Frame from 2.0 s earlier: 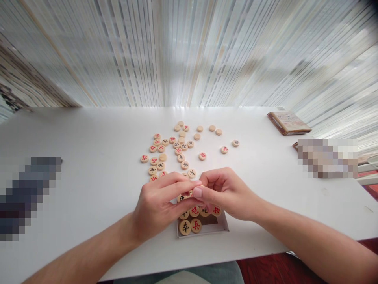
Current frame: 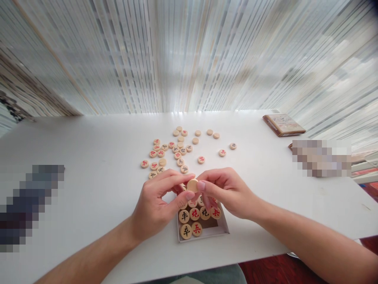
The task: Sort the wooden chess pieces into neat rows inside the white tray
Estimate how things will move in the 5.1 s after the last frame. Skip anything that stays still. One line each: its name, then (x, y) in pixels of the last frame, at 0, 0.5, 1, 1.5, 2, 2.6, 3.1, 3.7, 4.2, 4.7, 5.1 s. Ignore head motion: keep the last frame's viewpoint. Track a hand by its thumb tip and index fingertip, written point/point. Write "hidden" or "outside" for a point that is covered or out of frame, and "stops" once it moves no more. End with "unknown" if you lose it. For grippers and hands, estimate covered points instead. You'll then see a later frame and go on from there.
round wooden chess piece with red character: (193, 187) (190, 182) (192, 183) (206, 215) (202, 228) (200, 229) stops
left hand: (192, 193)/(198, 178) (193, 187)/(192, 176) (193, 187)/(193, 178) (179, 177)/(186, 175) (180, 182)/(188, 179) (180, 181)/(187, 179) (179, 180)/(187, 178) (152, 154)/(157, 151) (163, 162)/(167, 163) stops
right hand: (193, 190)/(193, 201) (198, 189)/(188, 185) (196, 191)/(189, 186) (211, 224)/(209, 218) (204, 238)/(201, 234) (208, 242)/(199, 239) (208, 242)/(199, 238) (206, 137)/(204, 141) (206, 148)/(203, 151) (203, 154)/(202, 158) (191, 180)/(190, 173)

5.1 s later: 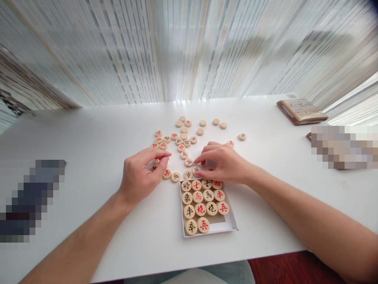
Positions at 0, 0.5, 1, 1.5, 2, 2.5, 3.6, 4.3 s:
round wooden chess piece with black character: (196, 170) (200, 160) (191, 161) (186, 171) (193, 175) (191, 175) (197, 182) (197, 183)
left hand: (166, 157)/(170, 157) (167, 158)/(171, 157) (177, 168)/(181, 164) (189, 176)/(188, 166) (190, 179)/(195, 171) (193, 178)/(194, 169) (196, 189)/(201, 177) (195, 191)/(200, 176)
right hand: (195, 174)/(194, 167) (201, 161)/(201, 160) (189, 169)/(188, 161) (187, 179)/(188, 167) (187, 185)/(191, 179) (188, 179)/(189, 175) (191, 197)/(196, 184) (193, 203)/(198, 187)

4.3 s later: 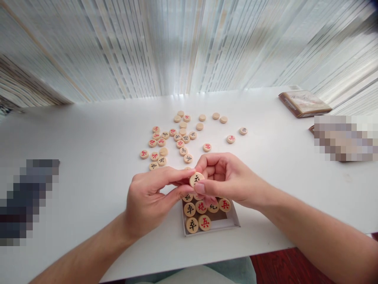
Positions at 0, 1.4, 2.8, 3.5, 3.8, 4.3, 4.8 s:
round wooden chess piece with black character: (197, 181) (197, 178) (190, 170) (193, 173) (196, 177) (195, 180) (197, 185)
left hand: (195, 189)/(201, 173) (193, 186)/(202, 170) (192, 177)/(188, 167) (193, 182)/(192, 165) (196, 186)/(200, 170) (201, 193)/(201, 173) (202, 193)/(202, 176)
right hand: (193, 202)/(198, 185) (187, 195)/(197, 182) (190, 187)/(179, 163) (191, 174)/(191, 188) (186, 186)/(197, 193) (192, 198)/(203, 196) (187, 194)/(202, 200)

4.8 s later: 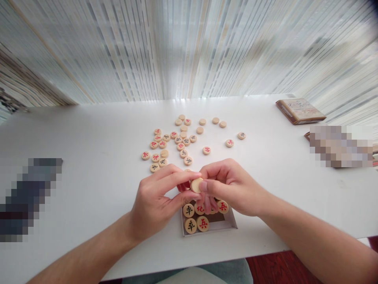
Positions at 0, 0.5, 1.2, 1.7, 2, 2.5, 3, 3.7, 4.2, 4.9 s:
round wooden chess piece with black character: (197, 185) (197, 187) (195, 182) (190, 172) (189, 172) (190, 172) (197, 177) (221, 220) (215, 222) (215, 221)
left hand: (201, 193)/(201, 177) (203, 198)/(201, 180) (191, 186)/(207, 171) (188, 172)/(190, 164) (189, 173)/(189, 163) (190, 177)/(185, 169) (186, 171)/(183, 170) (180, 168)/(183, 169) (180, 170)/(184, 171) (182, 172)/(186, 171)
right hand: (188, 194)/(201, 201) (191, 208)/(201, 200) (187, 188)/(194, 196) (194, 178)/(185, 176) (194, 179)/(188, 175) (191, 181)/(187, 174) (200, 188)/(192, 180) (226, 229)/(215, 220) (226, 232)/(217, 225) (225, 237)/(216, 231)

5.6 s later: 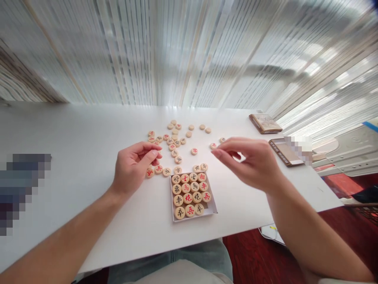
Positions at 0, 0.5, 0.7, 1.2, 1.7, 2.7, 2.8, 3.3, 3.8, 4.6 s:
left hand: (158, 152)/(161, 152) (166, 162)/(170, 162) (169, 164)/(172, 164) (172, 169)/(185, 169) (174, 169)/(177, 170) (186, 166)/(185, 159) (187, 169)/(187, 160) (187, 164)/(187, 162) (186, 166)/(186, 159) (186, 178)/(189, 165)
right hand: (214, 152)/(213, 160) (194, 152)/(194, 154) (193, 157)/(192, 157) (191, 156)/(193, 161) (191, 157)/(193, 162) (179, 169)/(181, 174) (179, 168)/(182, 174) (179, 172)/(182, 174) (179, 180)/(182, 172) (182, 171)/(187, 176)

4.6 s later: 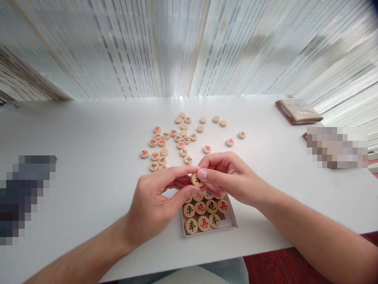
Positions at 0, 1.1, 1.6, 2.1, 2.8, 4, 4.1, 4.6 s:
round wooden chess piece with black character: (197, 179) (197, 183) (198, 181) (195, 174) (192, 171) (192, 171) (193, 170) (194, 173)
left hand: (198, 187)/(202, 170) (199, 193)/(205, 175) (197, 191)/(204, 169) (191, 184)/(201, 166) (187, 176)/(197, 165) (195, 174)/(190, 169) (195, 174)/(190, 171) (196, 183)/(196, 166)
right hand: (193, 182)/(199, 185) (193, 197)/(200, 191) (196, 204)/(197, 180) (193, 196)/(194, 174) (192, 183)/(189, 173) (189, 190)/(192, 173) (191, 185)/(194, 175) (193, 177)/(200, 180)

